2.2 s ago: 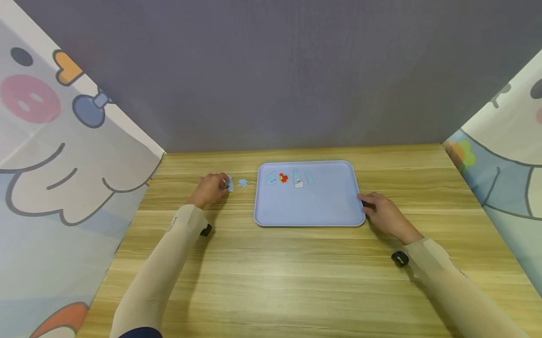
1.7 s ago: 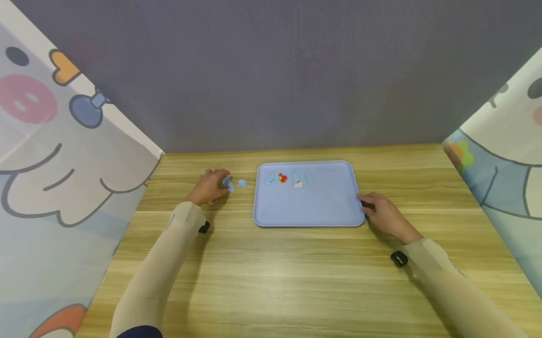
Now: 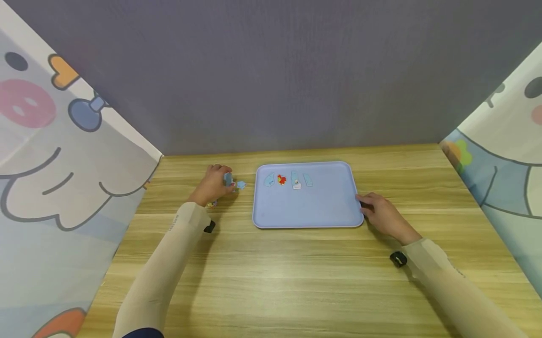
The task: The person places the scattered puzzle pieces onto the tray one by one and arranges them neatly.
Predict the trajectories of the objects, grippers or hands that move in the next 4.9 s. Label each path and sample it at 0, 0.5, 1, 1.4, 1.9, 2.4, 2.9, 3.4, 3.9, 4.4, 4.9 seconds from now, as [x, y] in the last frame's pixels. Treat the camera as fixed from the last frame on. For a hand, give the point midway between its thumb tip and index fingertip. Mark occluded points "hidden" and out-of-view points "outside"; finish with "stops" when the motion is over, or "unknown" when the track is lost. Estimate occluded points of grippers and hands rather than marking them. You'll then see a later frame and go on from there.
light blue puzzle piece with red tip: [229, 180] [242, 178] [254, 177] [270, 177] [292, 178] [305, 178] [319, 178] stops
left hand: [230, 180] [243, 180] [256, 179] [273, 180] [295, 181] [309, 182] [324, 184] [323, 183] [301, 177] [274, 176] [247, 184]

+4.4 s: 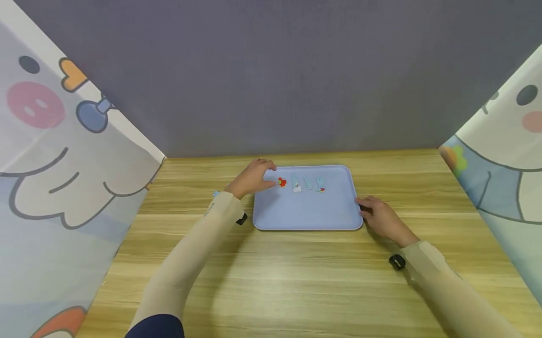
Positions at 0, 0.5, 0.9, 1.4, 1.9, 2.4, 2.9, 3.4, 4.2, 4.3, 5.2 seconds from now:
light blue triangular puzzle piece: [230, 190] [230, 190] [230, 190] [230, 190] [231, 190] [233, 190] [233, 193] [235, 192] [251, 188] [254, 188] [293, 183]
left hand: [275, 178] [249, 186] [233, 193] [225, 191] [227, 190] [229, 190] [229, 193] [230, 194] [246, 192] [249, 191] [290, 186]

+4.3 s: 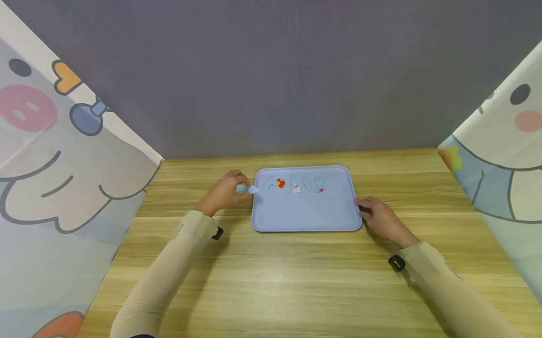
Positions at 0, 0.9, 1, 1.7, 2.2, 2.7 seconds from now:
light blue triangular puzzle piece: [252, 190] [292, 184] [298, 184] [323, 189] [331, 189] [335, 184]
left hand: [247, 193] [289, 187] [295, 188] [323, 193] [331, 191] [338, 187]

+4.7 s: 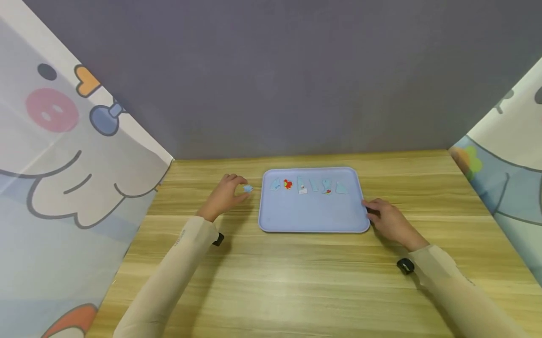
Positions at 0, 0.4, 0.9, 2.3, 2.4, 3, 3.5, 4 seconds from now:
blue and yellow puzzle piece: [222, 199] [222, 199] [222, 199] [221, 201] [221, 202] [226, 202] [245, 203] [261, 204]
left hand: [245, 191] [232, 198] [221, 202] [220, 204] [220, 205] [225, 205] [245, 205] [261, 210]

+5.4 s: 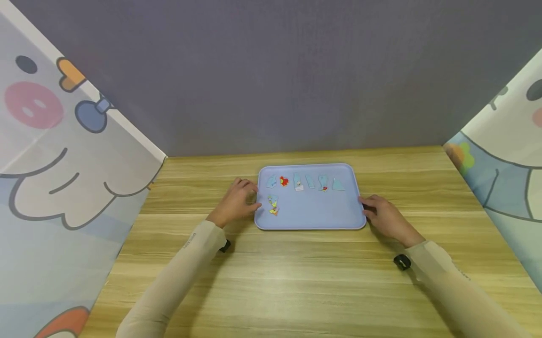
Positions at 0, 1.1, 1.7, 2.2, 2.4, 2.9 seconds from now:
small blue star-like puzzle piece: hidden [243, 186] [243, 186] [252, 186] [255, 186] hidden
left hand: [257, 200] [242, 186] [243, 187] [251, 188] [256, 189] unknown

